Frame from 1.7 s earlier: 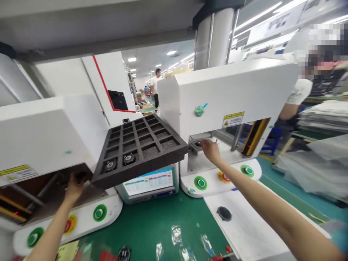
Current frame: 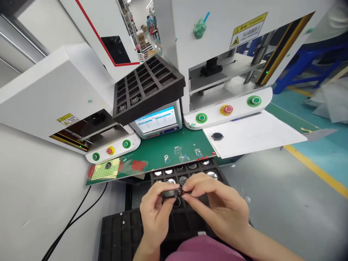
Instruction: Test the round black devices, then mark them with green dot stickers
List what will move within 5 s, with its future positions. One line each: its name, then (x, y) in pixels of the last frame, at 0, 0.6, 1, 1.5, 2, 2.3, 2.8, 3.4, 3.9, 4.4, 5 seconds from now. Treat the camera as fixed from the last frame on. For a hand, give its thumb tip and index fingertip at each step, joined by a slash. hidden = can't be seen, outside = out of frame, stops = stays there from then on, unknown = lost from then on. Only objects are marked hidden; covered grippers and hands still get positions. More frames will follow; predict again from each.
round black device: (172, 194) (178, 201) (176, 201) (174, 201) (168, 195) (135, 173) (151, 182) (168, 184) (169, 186) (197, 186) (204, 192)
clear protective film: (184, 158) (184, 158) (184, 158) (184, 158) (184, 158) (184, 158) (182, 159) (173, 186) (172, 186) hidden hidden
left hand: (175, 194)/(177, 190) (178, 202)/(183, 195) (176, 202)/(180, 196) (171, 203)/(175, 195) (164, 193)/(166, 188) (135, 174)/(135, 173) (151, 177)/(154, 178) (160, 181)/(170, 179) (168, 183)/(172, 181) (201, 190)/(207, 191) (204, 195)/(211, 193)
right hand: (186, 193)/(191, 200) (193, 199)/(202, 210) (191, 200)/(194, 210) (187, 195)/(188, 199) (181, 191)/(178, 202) (182, 163)/(181, 159) (178, 154)/(181, 149) (174, 187)/(176, 171) (173, 184)/(179, 172) (237, 177)/(248, 177) (214, 127)/(218, 124)

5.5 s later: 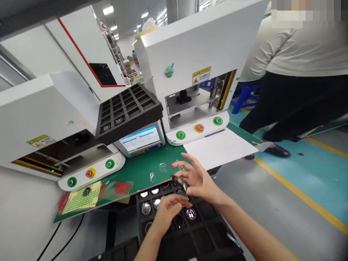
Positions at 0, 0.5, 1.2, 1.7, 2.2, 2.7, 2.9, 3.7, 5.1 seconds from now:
round black device: (180, 183) (171, 217) (174, 231) (174, 229) (173, 227) (151, 210) (151, 210) (155, 213) (169, 229)
left hand: (180, 202)/(189, 202) (175, 218)/(176, 215) (173, 232)/(173, 219) (174, 229)/(173, 215) (174, 228)/(174, 216) (150, 210)/(152, 206) (152, 212)/(152, 208) (156, 210)/(157, 207) (172, 250)/(161, 209)
right hand: (180, 184)/(179, 153) (184, 218)/(189, 187) (188, 223)/(191, 212) (185, 219)/(186, 207) (185, 221)/(182, 216) (176, 172)/(180, 171) (174, 169)/(175, 168) (182, 167)/(184, 165) (172, 227)/(180, 211)

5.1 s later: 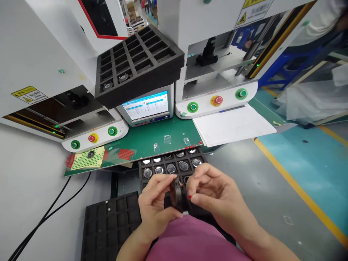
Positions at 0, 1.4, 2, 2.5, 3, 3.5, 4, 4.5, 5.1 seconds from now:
round black device: (177, 194) (178, 198) (177, 188) (174, 193) (182, 194) (174, 200) (181, 211) (168, 173) (147, 152)
small red tape strip: (189, 196) hidden (173, 182) (171, 182) (169, 183) (168, 184) hidden hidden hidden
left hand: (185, 215)/(173, 177) (185, 227)/(175, 185) (164, 182)/(185, 182) (176, 194)/(185, 193) (186, 197)/(193, 184) (167, 182)/(181, 201) (167, 186)/(188, 219) (161, 159)/(168, 171) (138, 149)/(136, 148)
right hand: (188, 195)/(196, 181) (183, 204)/(183, 178) (194, 184)/(180, 176) (183, 190)/(175, 186) (184, 186)/(181, 190) (182, 217)/(184, 180) (186, 226)/(200, 189) (179, 185)/(184, 168) (174, 178)/(176, 175)

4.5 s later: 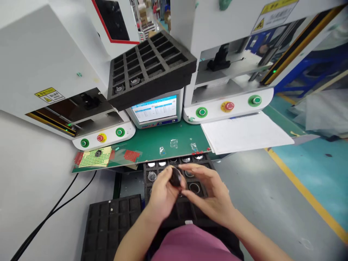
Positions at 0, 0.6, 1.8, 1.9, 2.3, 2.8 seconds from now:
round black device: (175, 178) (153, 154) hidden hidden hidden hidden
left hand: (169, 163)/(175, 176) (144, 150)/(142, 150) (132, 154)/(130, 155) stops
right hand: (186, 191)/(193, 175) (180, 183)/(182, 181) (141, 163)/(143, 161) (142, 163)/(143, 161) (142, 163)/(144, 161) (138, 162)/(140, 160)

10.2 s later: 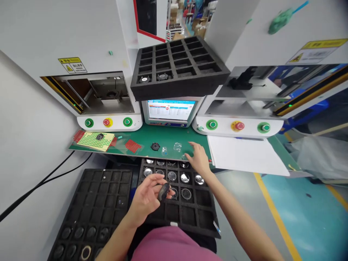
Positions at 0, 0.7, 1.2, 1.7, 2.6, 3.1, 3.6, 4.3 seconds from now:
round black device: (164, 191) (177, 210) (177, 211) (175, 210) (167, 195) (167, 203) (177, 208) (179, 215)
small red tape strip: hidden (185, 218) (182, 221) (175, 207) (164, 188) hidden hidden (175, 199)
left hand: (159, 201)/(163, 177) (176, 231)/(174, 193) (176, 231)/(175, 196) (174, 230)/(172, 195) (161, 198)/(172, 182) (168, 197)/(175, 206) (181, 211)/(191, 208) (173, 194)/(186, 217)
right hand: (184, 149)/(187, 145) (182, 215)/(190, 227) (180, 215)/(189, 231) (180, 214)/(188, 229) (194, 191)/(195, 195) (179, 199)/(172, 188) (179, 201)/(177, 197) (184, 240)/(202, 200)

